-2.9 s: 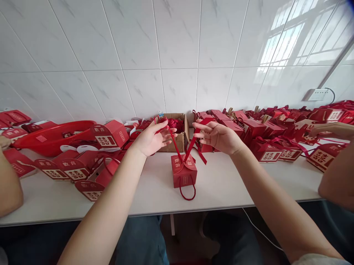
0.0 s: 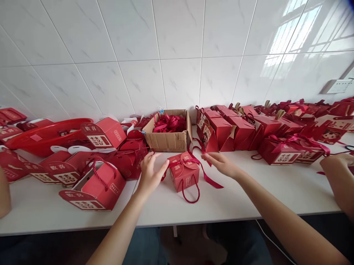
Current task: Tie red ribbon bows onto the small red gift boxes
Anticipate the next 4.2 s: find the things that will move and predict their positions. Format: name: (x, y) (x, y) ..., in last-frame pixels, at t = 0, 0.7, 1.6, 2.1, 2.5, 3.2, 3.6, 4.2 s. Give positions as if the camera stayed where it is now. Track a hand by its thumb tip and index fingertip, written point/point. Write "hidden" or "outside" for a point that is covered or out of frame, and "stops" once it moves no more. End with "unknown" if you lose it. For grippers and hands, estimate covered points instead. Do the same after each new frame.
small red gift box with red cord handle: (184, 172) (190, 179) stops
red satin ribbon: (188, 162) (197, 160) (194, 160) (193, 163) (187, 163) (190, 165) (191, 164) (190, 162)
left hand: (168, 161)/(165, 156) (191, 173)/(194, 170) (188, 152)/(187, 153) (183, 166)/(175, 172) (189, 162)/(179, 169) (192, 141)/(186, 145) (190, 162)/(189, 162) (186, 163)/(186, 164)
right hand: (205, 156)/(204, 162) (205, 160)/(199, 160) (192, 161)/(195, 168) (191, 162)/(190, 169) (189, 165)/(185, 166) (189, 165)/(198, 174) (189, 165)/(196, 175) (191, 162)/(195, 160)

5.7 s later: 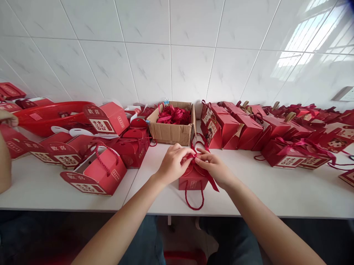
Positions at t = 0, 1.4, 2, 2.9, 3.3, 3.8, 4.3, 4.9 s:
red satin ribbon: (195, 158) (190, 166) (193, 160) (187, 167) stops
left hand: (191, 157)/(194, 156) (188, 161)/(190, 163) (188, 159)/(189, 159) (187, 157)/(189, 163) (189, 162)/(189, 165) (190, 161)/(188, 164) (195, 158)/(186, 163) (194, 162)/(184, 165)
right hand: (193, 158)/(192, 164) (209, 172)/(211, 174) (199, 155)/(196, 152) (205, 166)/(189, 170) (205, 166)/(190, 171) (206, 166)/(189, 172) (206, 168)/(189, 173) (207, 169)/(188, 173)

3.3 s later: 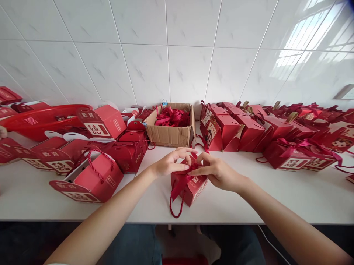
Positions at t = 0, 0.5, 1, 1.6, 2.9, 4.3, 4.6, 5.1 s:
red satin ribbon: (187, 173) (188, 173) (187, 173) (187, 173) (196, 171) stops
left hand: (187, 167)/(188, 170) (188, 166)/(186, 169) (194, 163)/(184, 168) (193, 167)/(183, 170) (196, 171)/(178, 169) (197, 171)/(178, 169) (195, 164)/(181, 172) (197, 169)/(178, 168)
right hand: (204, 171)/(189, 177) (205, 171)/(187, 178) (205, 173)/(187, 179) (206, 174)/(186, 179) (199, 162)/(199, 160) (197, 157)/(203, 162) (199, 157)/(205, 163) (199, 154)/(206, 159)

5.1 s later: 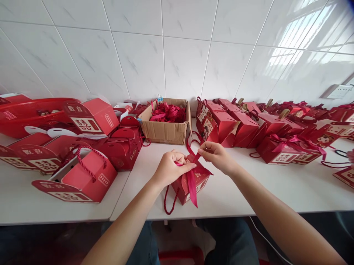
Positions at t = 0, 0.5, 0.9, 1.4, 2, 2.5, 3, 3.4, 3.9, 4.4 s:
red satin ribbon: (192, 166) (191, 166) (189, 167) (186, 170) (184, 171) (188, 169) (188, 170) (190, 171) stops
left hand: (194, 165)/(174, 164) (192, 157)/(176, 165) (185, 147)/(187, 162) (185, 156)/(177, 166) (186, 157)/(178, 166) (175, 146)/(176, 166) (175, 147)/(174, 167) (195, 168)/(188, 172) (195, 171)/(176, 172) (194, 165)/(184, 173)
right hand: (196, 150)/(203, 155) (201, 149)/(206, 156) (210, 143)/(204, 151) (184, 167)/(185, 168) (188, 171)/(191, 173) (207, 165)/(202, 159) (202, 166)/(203, 166) (190, 149)/(200, 161) (190, 146)/(201, 161) (200, 149)/(200, 163)

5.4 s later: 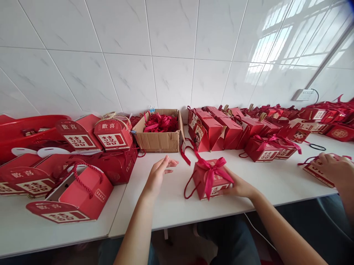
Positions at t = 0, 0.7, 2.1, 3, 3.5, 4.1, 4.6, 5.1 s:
small red gift box with red cord handle: (211, 179) (240, 152) stops
red satin ribbon: (212, 169) (242, 143) stops
small red gift box with gold cord handle: (114, 133) (114, 133) (99, 118) (175, 165) (168, 159) (164, 159) stops
left hand: (167, 157)/(176, 166) (177, 164)/(181, 169) (151, 163)/(151, 167) (153, 155)/(147, 155) (171, 163)/(156, 151) (164, 164)/(145, 150) stops
right hand: (221, 192)/(214, 164) (235, 161)/(254, 150) (107, 128)/(126, 95) (177, 173)/(188, 169) (177, 179)/(177, 176) (166, 124)/(161, 125) (159, 132)/(161, 132) (174, 117)/(173, 113)

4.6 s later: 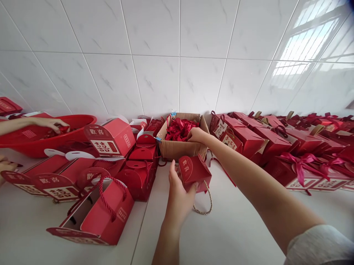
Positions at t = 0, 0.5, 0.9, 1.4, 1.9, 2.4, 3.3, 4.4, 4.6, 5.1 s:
small red gift box with gold cord handle: (194, 173) (195, 174) (195, 174) (196, 173) (200, 173) (200, 173) (200, 173) (202, 189) (205, 193) (204, 192)
red satin ribbon: hidden (198, 122) (208, 126) (262, 119) (285, 162) (225, 157) (270, 181) (239, 206) (235, 207) (229, 208)
left hand: (195, 181)/(173, 161) (196, 180)/(172, 161) (195, 179)/(172, 161) (197, 179)/(174, 161) (193, 174)/(177, 160) (221, 188)/(210, 173) (225, 207)/(232, 211) (205, 186)/(196, 174) (207, 181)/(205, 189) (194, 180)/(196, 185)
right hand: (184, 138)/(185, 138) (205, 123)/(203, 117) (218, 123)/(217, 119) (315, 107)/(325, 98) (325, 113)/(330, 108) (248, 137)/(249, 132) (298, 117)/(311, 115) (218, 153)/(200, 140) (213, 173)/(194, 148) (211, 175)/(193, 152)

